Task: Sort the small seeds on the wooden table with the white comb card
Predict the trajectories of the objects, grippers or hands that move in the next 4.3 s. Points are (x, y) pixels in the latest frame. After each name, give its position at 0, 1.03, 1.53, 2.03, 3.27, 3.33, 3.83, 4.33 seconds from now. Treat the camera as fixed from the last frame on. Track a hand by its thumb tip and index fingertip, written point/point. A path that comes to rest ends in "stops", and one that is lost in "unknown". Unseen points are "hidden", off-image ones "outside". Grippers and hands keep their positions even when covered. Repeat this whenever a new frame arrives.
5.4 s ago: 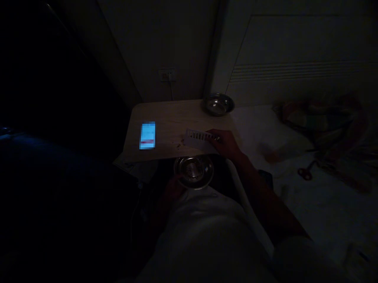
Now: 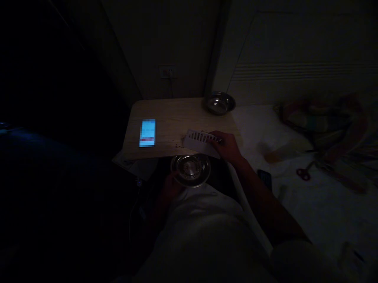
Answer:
white comb card: (203, 142) (201, 144) (199, 145) (200, 146) (197, 147) (197, 147) (196, 147) (201, 141)
pile of small seeds: (183, 141) (194, 135) (194, 136) (194, 137) (195, 136) (194, 136) (197, 134) hidden

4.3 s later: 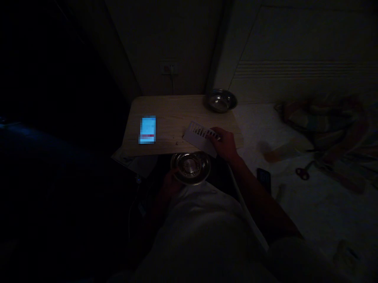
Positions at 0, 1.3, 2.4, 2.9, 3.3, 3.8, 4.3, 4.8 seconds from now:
white comb card: (201, 138) (204, 145) hidden (176, 156) (157, 160) (168, 145) (227, 131) (230, 132)
right hand: (208, 136)/(206, 132) (211, 143)/(209, 139) unknown

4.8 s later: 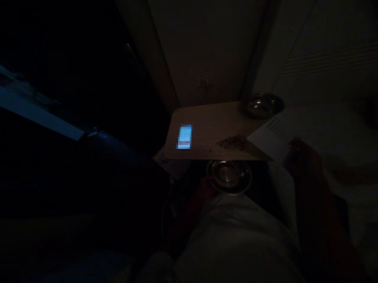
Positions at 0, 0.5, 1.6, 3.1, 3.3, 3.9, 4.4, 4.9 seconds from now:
white comb card: (273, 139) (279, 136) (263, 140) (255, 145) (253, 146) (252, 147) (252, 148) (255, 146)
right hand: (292, 139)/(283, 140) (295, 141)/(298, 138) (277, 144)/(280, 138) (269, 145)/(270, 140) (267, 146)/(268, 142) (266, 147)/(267, 143) (267, 148)/(266, 143) (270, 148)/(270, 142)

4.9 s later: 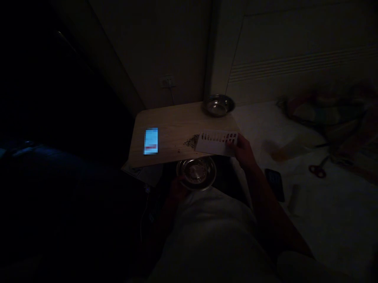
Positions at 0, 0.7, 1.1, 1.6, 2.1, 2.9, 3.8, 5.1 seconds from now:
white comb card: (216, 143) (214, 147) (223, 138) (215, 144) (216, 140) (217, 146) (211, 148) (213, 149)
right hand: (227, 143)/(227, 138) (225, 146)/(225, 141) (233, 140)/(235, 135) (225, 143)/(226, 139) (225, 142)/(227, 139) (227, 145)/(229, 141) (221, 147)/(222, 143) (223, 150)/(224, 146)

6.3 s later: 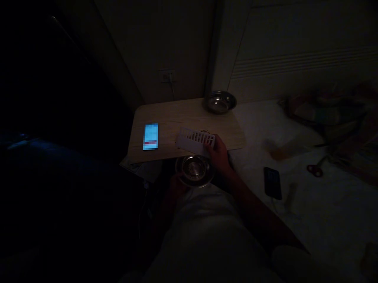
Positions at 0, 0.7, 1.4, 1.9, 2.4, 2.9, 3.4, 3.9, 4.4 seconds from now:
white comb card: (195, 142) (196, 143) (194, 144) (194, 148) (198, 144) (201, 144) (193, 143) (195, 147) (184, 148)
steel bowl: (195, 170) (192, 171) (191, 171) stops
left hand: (184, 173)/(186, 167) (178, 169)/(185, 165) (176, 169)/(182, 165) (172, 169)/(178, 163) (171, 169)/(176, 163) (173, 170)/(179, 165) (173, 169)/(179, 164) (171, 169)/(176, 164) (173, 169)/(180, 164)
right hand: (206, 144)/(207, 139) (207, 145)/(207, 141) (206, 146)/(206, 141) (205, 148)/(205, 143) (209, 146)/(210, 143) (211, 145)/(212, 143) (204, 144)/(204, 140) (207, 145)/(208, 141) (195, 150)/(197, 145)

